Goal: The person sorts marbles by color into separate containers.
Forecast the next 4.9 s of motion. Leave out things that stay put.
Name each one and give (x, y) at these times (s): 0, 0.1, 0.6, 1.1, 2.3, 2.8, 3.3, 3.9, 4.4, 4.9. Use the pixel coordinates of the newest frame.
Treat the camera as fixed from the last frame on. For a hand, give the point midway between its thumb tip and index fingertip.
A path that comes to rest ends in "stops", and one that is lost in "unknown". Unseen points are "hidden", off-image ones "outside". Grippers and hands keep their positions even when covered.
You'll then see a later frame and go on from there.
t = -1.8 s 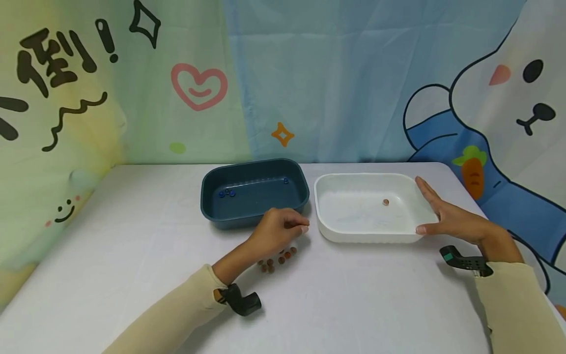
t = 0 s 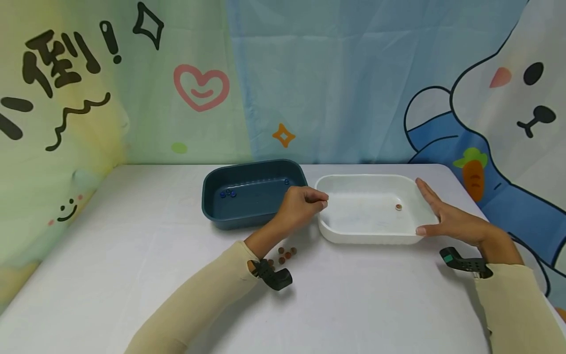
amber glass marble: (325, 202) (326, 200) (326, 195) (329, 186) (392, 200) stops
left hand: (334, 200) (333, 198) (333, 193) (334, 184) (337, 193) (336, 209) (319, 216) (299, 221) (285, 233) (273, 246)

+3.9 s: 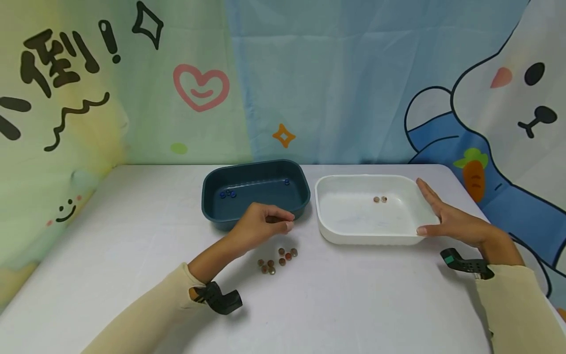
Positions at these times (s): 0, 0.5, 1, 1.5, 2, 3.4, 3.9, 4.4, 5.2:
amber glass marble: (261, 263) (261, 263) (261, 263) (261, 263) (261, 262) (268, 239) (285, 231) (306, 223) (326, 210)
left hand: (299, 222) (285, 233) (273, 247) (267, 254) (269, 257) (278, 238) (293, 229) (313, 222) (333, 208)

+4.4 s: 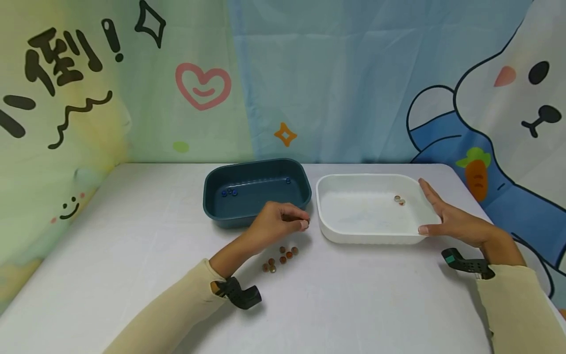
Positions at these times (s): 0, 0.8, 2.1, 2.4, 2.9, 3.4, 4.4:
amber glass marble: (307, 222) (328, 209) (328, 197) (328, 197) (334, 191) (400, 205) (400, 205)
left hand: (314, 221) (334, 207) (335, 196) (335, 196) (340, 190) (339, 188) (319, 225)

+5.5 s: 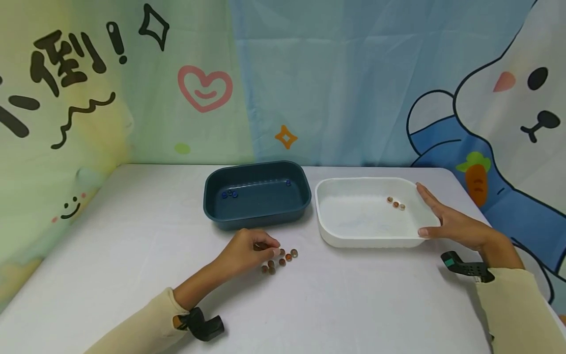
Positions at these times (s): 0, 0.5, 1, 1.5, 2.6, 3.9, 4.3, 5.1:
amber glass marble: (264, 269) (264, 269) (266, 269) (266, 265) (274, 243) (330, 205) (330, 200) (333, 189)
left hand: (284, 248) (275, 259) (273, 266) (274, 264) (284, 240) (336, 205) (334, 200) (338, 190)

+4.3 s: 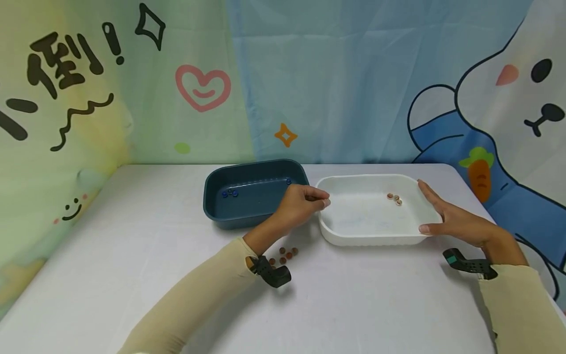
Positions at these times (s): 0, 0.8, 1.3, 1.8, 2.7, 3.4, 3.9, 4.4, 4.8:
amber glass marble: (328, 200) (331, 188) (392, 204) stops
left hand: (334, 199) (339, 188) (342, 187) (332, 197) (317, 227) (295, 238) (284, 253) (285, 260) (282, 262)

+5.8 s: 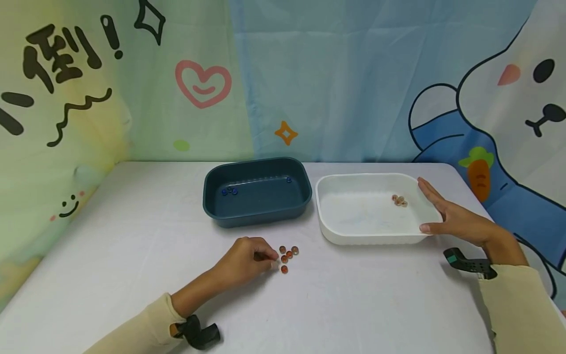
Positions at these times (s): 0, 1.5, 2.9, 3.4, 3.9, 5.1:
amber glass marble: (277, 262) (333, 219) (339, 183) (379, 221) stops
left hand: (283, 260) (336, 220) (336, 181) (336, 184) (335, 202) (302, 237)

